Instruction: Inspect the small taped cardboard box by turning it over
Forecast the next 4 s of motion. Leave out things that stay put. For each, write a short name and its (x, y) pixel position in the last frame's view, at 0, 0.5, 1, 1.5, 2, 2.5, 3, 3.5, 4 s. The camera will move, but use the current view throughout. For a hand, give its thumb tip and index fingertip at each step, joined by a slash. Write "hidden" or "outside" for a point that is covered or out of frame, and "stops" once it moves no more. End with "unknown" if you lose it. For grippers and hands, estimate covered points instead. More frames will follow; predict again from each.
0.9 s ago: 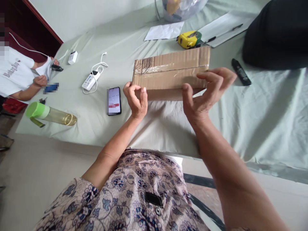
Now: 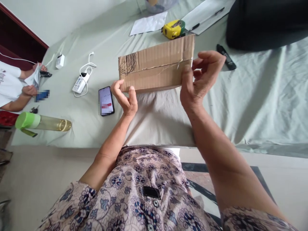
small taped cardboard box: (157, 65) (159, 66) (156, 69) (148, 71) (150, 69) (153, 67) (156, 61) (157, 56) (152, 56)
left hand: (130, 86)/(123, 80) (133, 86)/(124, 77) (145, 84)/(128, 83) (135, 85)/(129, 73) (153, 91)/(142, 76) (146, 93)/(139, 75) (133, 87)/(132, 72) (130, 82)/(130, 74) (139, 87)/(140, 84)
right hand: (189, 67)/(198, 57) (179, 70)/(190, 49) (163, 82)/(177, 67) (154, 90)/(152, 85) (166, 78)/(164, 75) (177, 69)/(176, 68) (185, 65)/(183, 56) unknown

